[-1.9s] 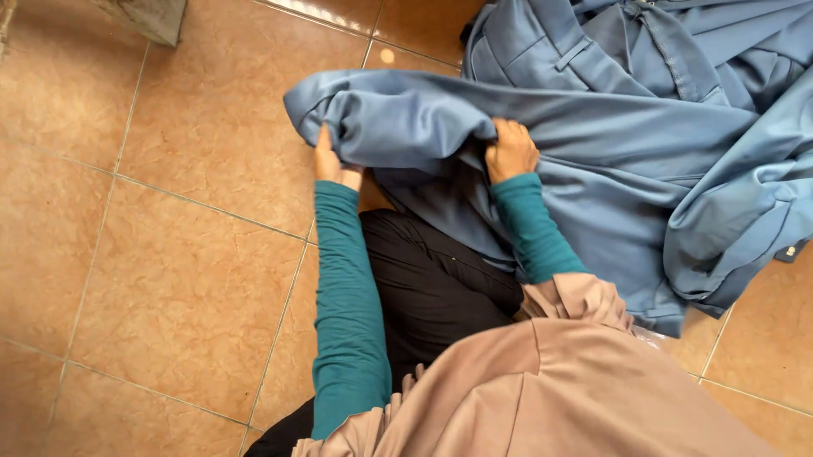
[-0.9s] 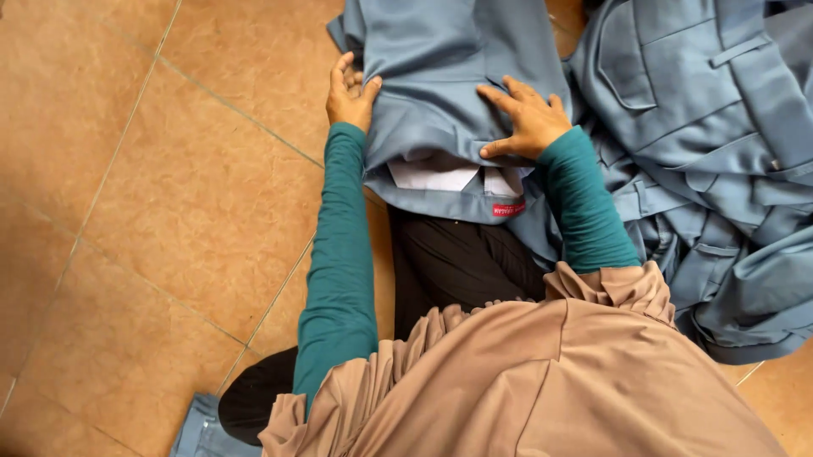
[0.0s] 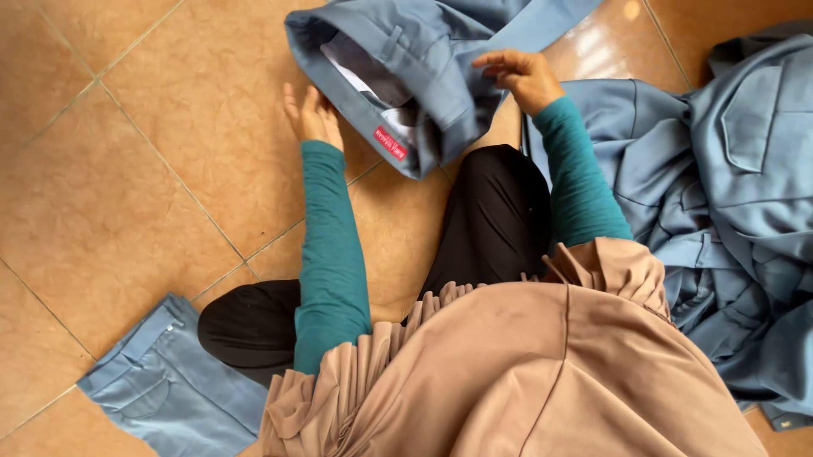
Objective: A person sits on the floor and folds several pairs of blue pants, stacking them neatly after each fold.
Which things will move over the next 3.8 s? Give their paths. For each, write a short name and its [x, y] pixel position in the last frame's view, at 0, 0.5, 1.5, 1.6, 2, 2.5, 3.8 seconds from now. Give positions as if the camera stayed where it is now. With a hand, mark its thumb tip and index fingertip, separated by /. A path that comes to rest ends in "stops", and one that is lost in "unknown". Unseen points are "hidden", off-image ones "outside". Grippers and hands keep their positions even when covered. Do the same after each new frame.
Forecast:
blue pants: [432, 63] [447, 53] [416, 99] [418, 98] [418, 98] [362, 126] [385, 121]
left hand: [318, 96]/[292, 81] [440, 177]/[415, 155] [322, 213]/[326, 215] [323, 213]/[327, 215] [353, 181]/[363, 191] [280, 225]/[302, 225] [322, 216]/[329, 211]
right hand: [506, 88]/[479, 66] [469, 137]/[443, 106] [372, 175]/[374, 182] [356, 193]/[360, 195] [358, 205]/[360, 204] [432, 153]/[417, 155] [421, 182]/[424, 197]

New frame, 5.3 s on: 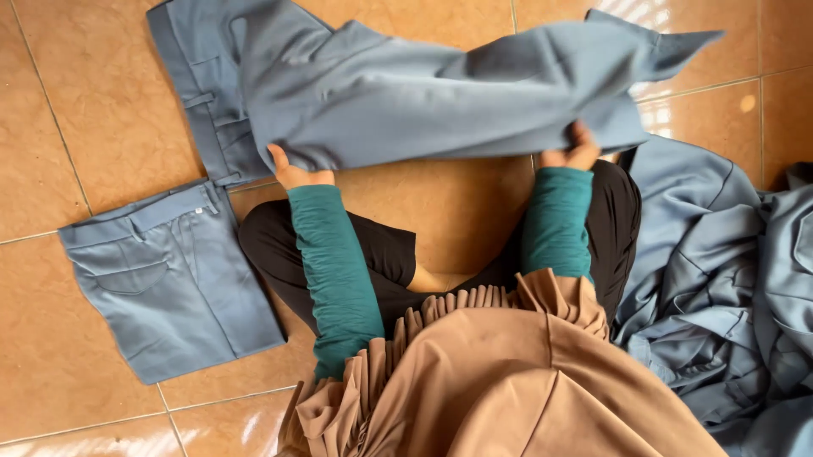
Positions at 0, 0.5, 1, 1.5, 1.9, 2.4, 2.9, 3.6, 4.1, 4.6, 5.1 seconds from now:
blue pants: [406, 102] [407, 91] [407, 92] [404, 75] [379, 96] [369, 84] [375, 84] [370, 92] [365, 92] [360, 83] [360, 97]
left hand: [268, 135]/[287, 132] [392, 148]/[401, 167] [383, 114]/[388, 114] [243, 99]/[258, 81] [297, 140]/[302, 144] [403, 145]/[409, 131] [394, 136]/[395, 134] [374, 131]/[345, 103] [345, 130]/[324, 115] [377, 110]/[361, 88] [454, 115]/[453, 84]
right hand: [574, 127]/[579, 119] [554, 104]/[551, 125] [568, 117]/[563, 120] [591, 81]/[588, 76] [569, 128]/[567, 134] [573, 111]/[584, 93] [581, 104]/[590, 88] [569, 120]/[576, 90] [544, 97]/[565, 76] [563, 102]/[576, 100] [461, 112]/[469, 79]

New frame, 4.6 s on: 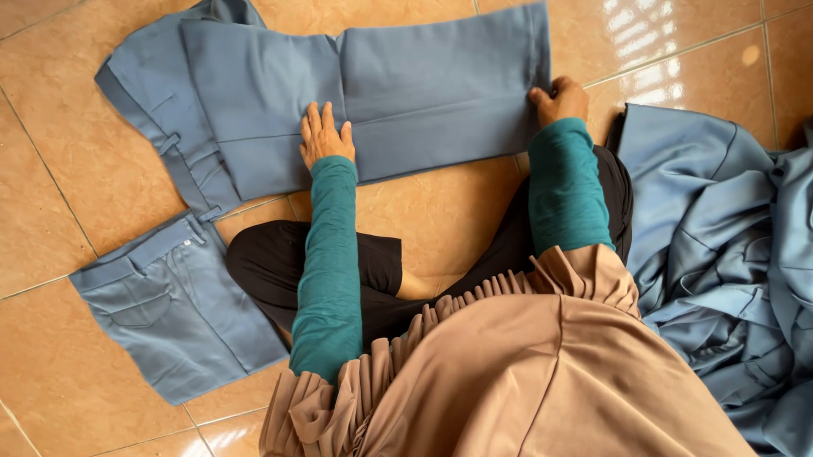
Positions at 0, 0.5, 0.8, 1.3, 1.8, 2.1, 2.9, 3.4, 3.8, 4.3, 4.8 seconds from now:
blue pants: [324, 102] [322, 118] [312, 113] [317, 110] [323, 110] [333, 114] [386, 100] [337, 114] [324, 110] [345, 118] [341, 121]
left hand: [346, 125]/[327, 105] [423, 121]/[417, 90] [329, 81]/[302, 54] [356, 68]/[330, 38] [391, 133]/[369, 108] [399, 147]/[373, 125] [508, 128]/[496, 104] [453, 114]/[448, 89] [369, 128]/[355, 126] [384, 156]/[358, 140] [383, 117]/[372, 91]
right hand: [536, 94]/[549, 89] [426, 119]/[429, 85] [507, 53]/[528, 21] [505, 41]/[526, 5] [513, 78]/[531, 49] [532, 91]/[578, 71] [713, 21]/outside [439, 58]/outside [478, 94]/[492, 68] [531, 89]/[541, 63] [476, 80]/[487, 50]

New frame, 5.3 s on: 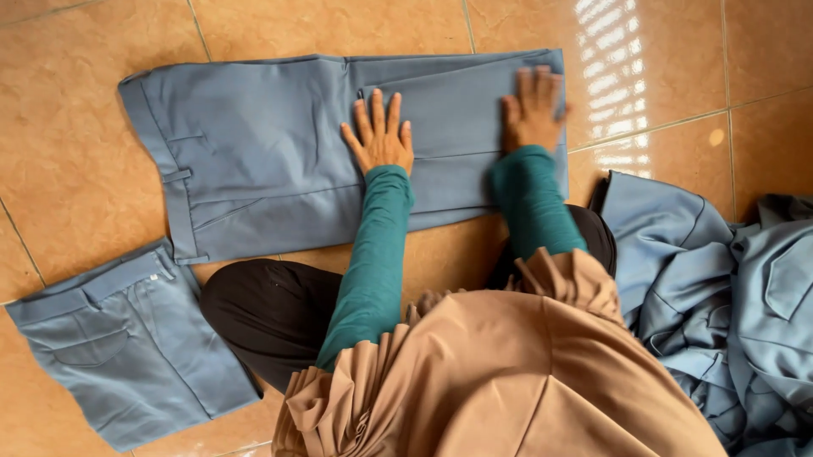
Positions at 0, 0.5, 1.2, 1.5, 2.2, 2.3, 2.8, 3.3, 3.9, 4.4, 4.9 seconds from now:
blue pants: [349, 150] [377, 143] [437, 146] [389, 150] [421, 143] [423, 143] [415, 153] [409, 147] [414, 140] [402, 132] [399, 139]
left hand: [410, 124]/[398, 95] [441, 194]/[416, 170] [468, 234]/[463, 205] [475, 243]/[475, 229] [369, 181]/[354, 177] [376, 182]/[362, 180] [360, 213]/[339, 195] [385, 183]/[376, 160] [386, 179]/[374, 156] [384, 171]/[371, 146] [380, 170]/[366, 147]
right hand: [502, 100]/[519, 72] [565, 142]/[582, 137] [590, 87]/[595, 67] [391, 152]/[397, 119] [460, 205]/[452, 171] [464, 204]/[454, 171] [470, 201]/[455, 173] [384, 186]/[379, 164] [379, 162]/[375, 134] [408, 130]/[412, 99] [446, 156]/[460, 131]

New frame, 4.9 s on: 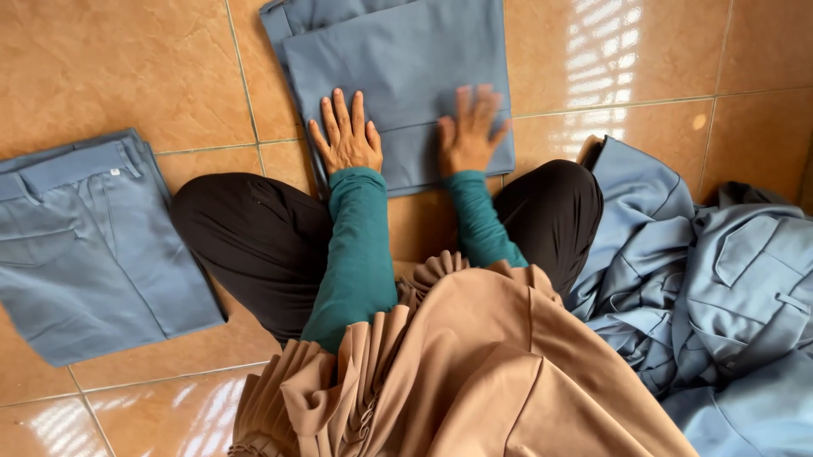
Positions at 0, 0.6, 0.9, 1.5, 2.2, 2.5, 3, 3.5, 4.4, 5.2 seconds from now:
blue pants: [396, 89] [400, 84] [393, 83] [346, 138] [401, 89] [393, 93] [383, 96] [388, 102] [386, 108] [397, 97]
left hand: [369, 122]/[357, 92] [343, 129]/[300, 117] [345, 147]/[309, 140] [313, 186]/[290, 172] [314, 134]/[291, 124] [317, 147]/[296, 143] [284, 159]/[289, 153] [298, 174]/[294, 166] [403, 166]/[398, 133] [334, 77]/[314, 43]
right hand: [445, 118]/[465, 92] [456, 131]/[469, 103] [459, 142]/[461, 96] [438, 196]/[414, 174] [452, 165]/[474, 146] [453, 168]/[479, 140] [460, 190]/[465, 183] [466, 191]/[472, 188] [421, 156]/[440, 126] [440, 93]/[465, 58]

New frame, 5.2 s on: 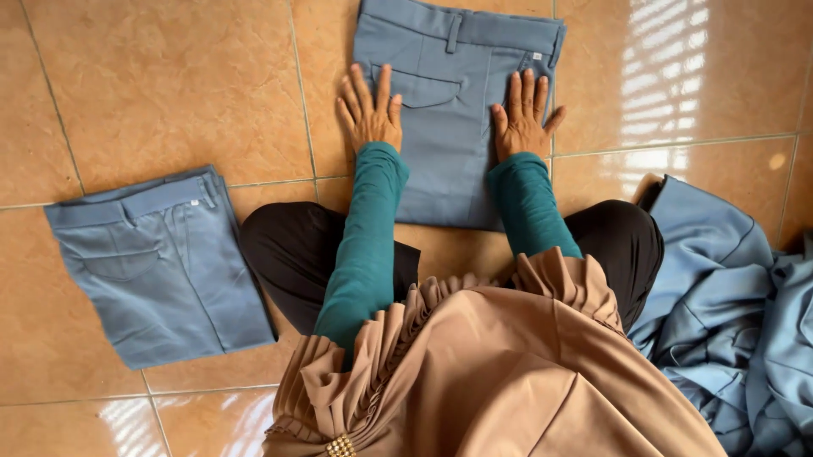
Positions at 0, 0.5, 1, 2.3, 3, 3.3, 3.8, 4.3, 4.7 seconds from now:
blue pants: [451, 117] [463, 113] [426, 101] [198, 286] [179, 287] [196, 273] stops
left hand: [400, 98]/[385, 71] [398, 126]/[365, 123] [337, 112]/[325, 113] [121, 327]/[67, 350] [161, 304]/[130, 306] [175, 292]/[146, 294] [221, 205]/[196, 192] [382, 150]/[360, 128] [496, 161]/[483, 135]
right hand: [494, 107]/[517, 76] [511, 121]/[538, 107] [458, 99]/[466, 87] [222, 286]/[210, 250] [207, 292]/[179, 270] [206, 289]/[177, 268] [251, 201]/[243, 170] [402, 148]/[416, 119] [518, 163]/[545, 140]

